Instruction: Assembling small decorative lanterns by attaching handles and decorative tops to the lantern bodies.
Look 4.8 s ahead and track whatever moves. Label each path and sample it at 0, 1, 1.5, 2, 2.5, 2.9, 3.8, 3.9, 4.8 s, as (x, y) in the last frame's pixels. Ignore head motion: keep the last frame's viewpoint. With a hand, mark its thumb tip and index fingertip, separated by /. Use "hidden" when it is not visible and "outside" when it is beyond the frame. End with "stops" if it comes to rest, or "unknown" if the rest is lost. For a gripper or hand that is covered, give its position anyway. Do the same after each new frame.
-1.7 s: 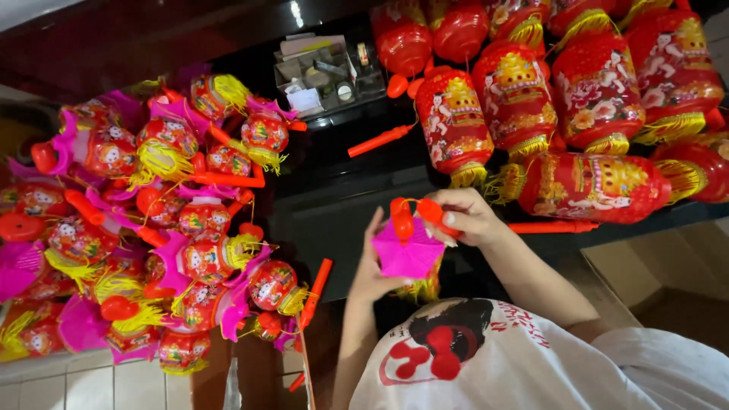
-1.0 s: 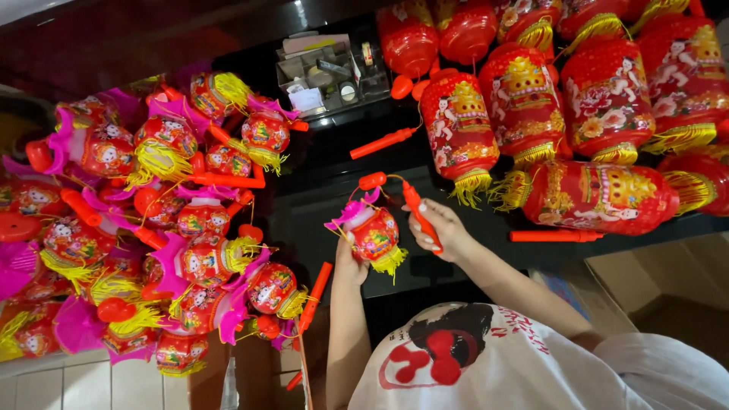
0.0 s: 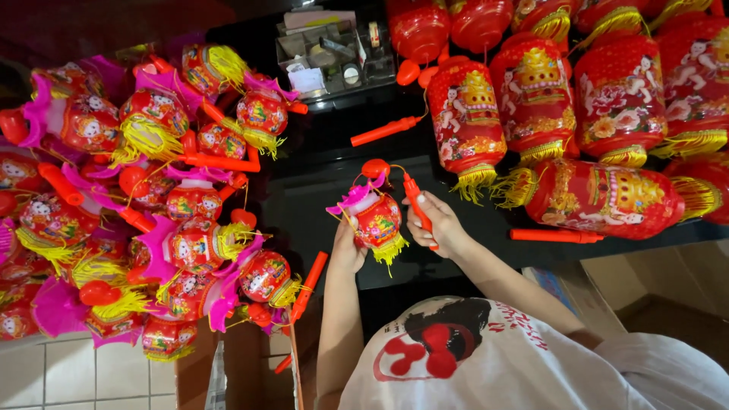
small red lantern with pink roof and yellow tassel: (376, 221) (376, 220) (372, 216) (404, 271) (396, 254) (401, 265) (382, 225) (379, 225) (376, 227)
red plastic lantern handle: (419, 210) (418, 207) (422, 212) (422, 224) (423, 235) (429, 237) (433, 212) (431, 213) (436, 209)
left hand: (353, 215)/(361, 200) (354, 217)/(362, 202) (350, 223)/(359, 202) (399, 303)/(389, 235) (390, 297)/(400, 256) (398, 281)/(396, 251) (354, 232)/(390, 213) (348, 236)/(388, 211) (388, 242)/(361, 213)
right hand: (419, 197)/(405, 202) (418, 199)/(402, 203) (421, 204)/(408, 202) (453, 267)/(431, 244) (444, 265)/(429, 262) (453, 264)/(436, 261) (439, 202)/(426, 196) (439, 205)/(425, 197) (434, 211)/(427, 184)

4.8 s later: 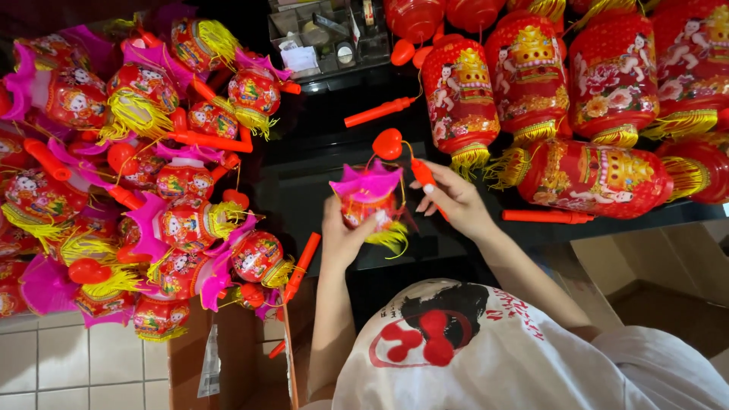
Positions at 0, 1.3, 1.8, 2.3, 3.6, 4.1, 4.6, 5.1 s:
small red lantern with pink roof and yellow tassel: (368, 205) (301, 189) stops
red plastic lantern handle: (428, 187) (392, 170) (386, 168) stops
left hand: (380, 221)/(353, 191) (378, 157)/(379, 144) (366, 159)/(366, 145) (365, 160)/(365, 148) (362, 156)/(364, 145) (363, 156)/(365, 145) (361, 155)/(365, 144) (349, 150)/(357, 144)
right hand: (426, 188)/(419, 162) (412, 177)/(401, 167) (405, 182)/(395, 177) (414, 177)/(412, 173) (408, 178)/(407, 176) (411, 178)/(410, 169) (413, 177)/(410, 169) (405, 183)/(406, 171)

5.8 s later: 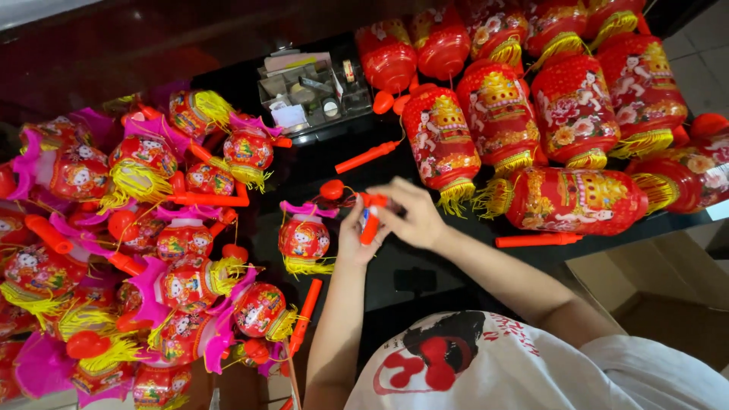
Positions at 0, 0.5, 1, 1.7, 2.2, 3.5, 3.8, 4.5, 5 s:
red plastic lantern handle: (371, 224) (384, 182) (399, 232) (387, 214) hidden (369, 216) (374, 215) stops
blue and white battery: hidden (362, 218) (361, 214) (373, 190) (375, 177) stops
blue and white battery: hidden (358, 233) (362, 231) hidden hidden (379, 193) stops
left hand: (358, 198)/(376, 197) (357, 200)/(375, 194) (352, 192)/(363, 185) (353, 192)/(359, 184) (353, 191)/(353, 180) (343, 201)/(349, 191) (344, 203)/(347, 193) (348, 203)/(345, 186) (354, 206)/(347, 186)
right hand: (377, 210)/(369, 192) (393, 180)/(392, 165) (374, 221)/(383, 199) (371, 204)/(371, 181) (371, 191)/(376, 164) (383, 228)/(382, 229) (381, 222)/(385, 218) (382, 217)/(381, 214) (385, 216)/(382, 210)

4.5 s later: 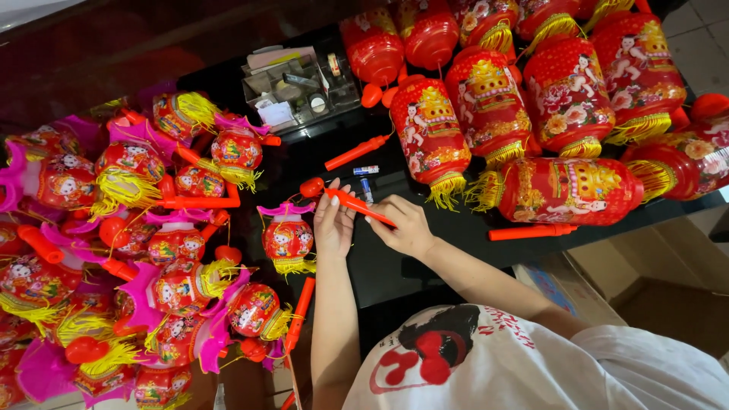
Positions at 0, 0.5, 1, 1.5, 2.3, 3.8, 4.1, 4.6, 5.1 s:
small red lantern with pink roof and yellow tassel: (288, 239) (288, 239) (288, 239) (288, 239) (288, 239) (288, 239) (360, 224) (304, 388) (270, 373)
red plastic lantern handle: (361, 207) (362, 207) (359, 206) (358, 208) (354, 206) (364, 221) (400, 225) (248, 393) (245, 360)
left hand: (338, 200)/(335, 182) (343, 202)/(336, 182) (343, 205)/(335, 191) (343, 205)/(335, 192) (344, 207)/(335, 193) (356, 223)/(348, 202) (354, 311)/(334, 291) outside (260, 393)/(257, 409)
right hand: (369, 214)/(367, 211) (372, 213)/(369, 207) (374, 213)/(370, 205) (370, 221)/(366, 202) (374, 213)/(371, 197) (375, 226)/(361, 214) (410, 239)/(370, 213) (271, 392)/(258, 380) (287, 398)/(258, 386)

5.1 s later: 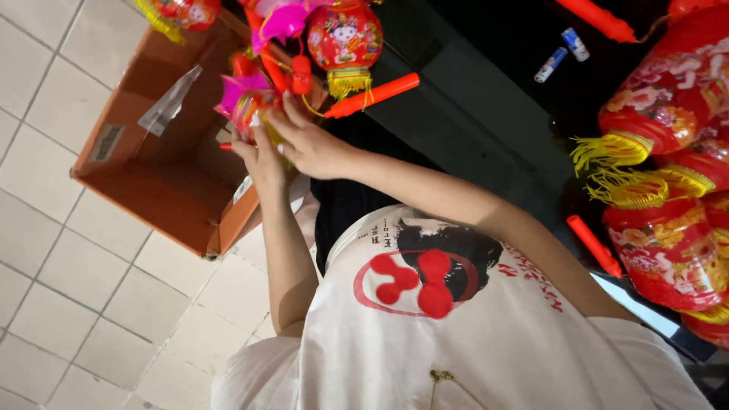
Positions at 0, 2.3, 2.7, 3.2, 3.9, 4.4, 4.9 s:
small red lantern with pink roof and yellow tassel: hidden hidden (595, 106) (586, 100) (578, 95) (558, 101) (567, 117)
right hand: (280, 148)/(265, 111) (689, 289)/(681, 270) (618, 165)/outside (530, 142)/(595, 98) (532, 135)/(577, 87) (536, 136)/(586, 89) (528, 154)/(574, 97)

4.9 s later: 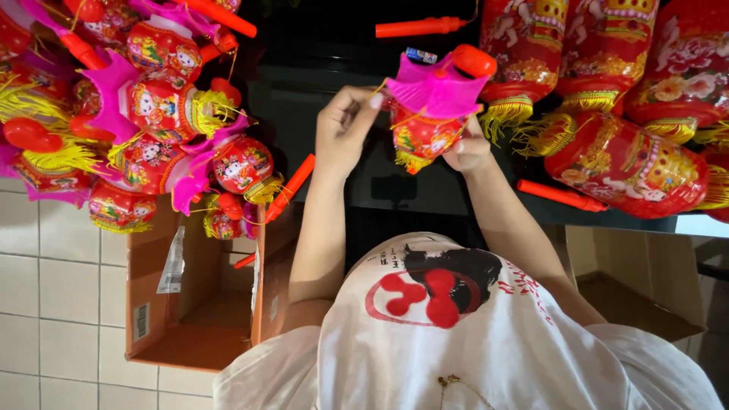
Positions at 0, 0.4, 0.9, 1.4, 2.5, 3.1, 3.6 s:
small red lantern with pink roof and yellow tassel: (429, 123) (438, 121) (432, 128) (429, 85) (402, 76) (396, 76) (371, 79)
left hand: (378, 100)/(381, 104) (354, 97)/(351, 93) (370, 93)/(381, 71) (387, 107)/(366, 62) (422, 116)/(388, 52) (417, 117)/(378, 49) (381, 111)/(351, 50)
right hand: (440, 155)/(446, 92) (441, 156)/(451, 93) (434, 156)/(448, 91) (438, 135)/(466, 59) (435, 128)/(473, 6) (433, 93)/(455, 86) (496, 75)/(509, 35)

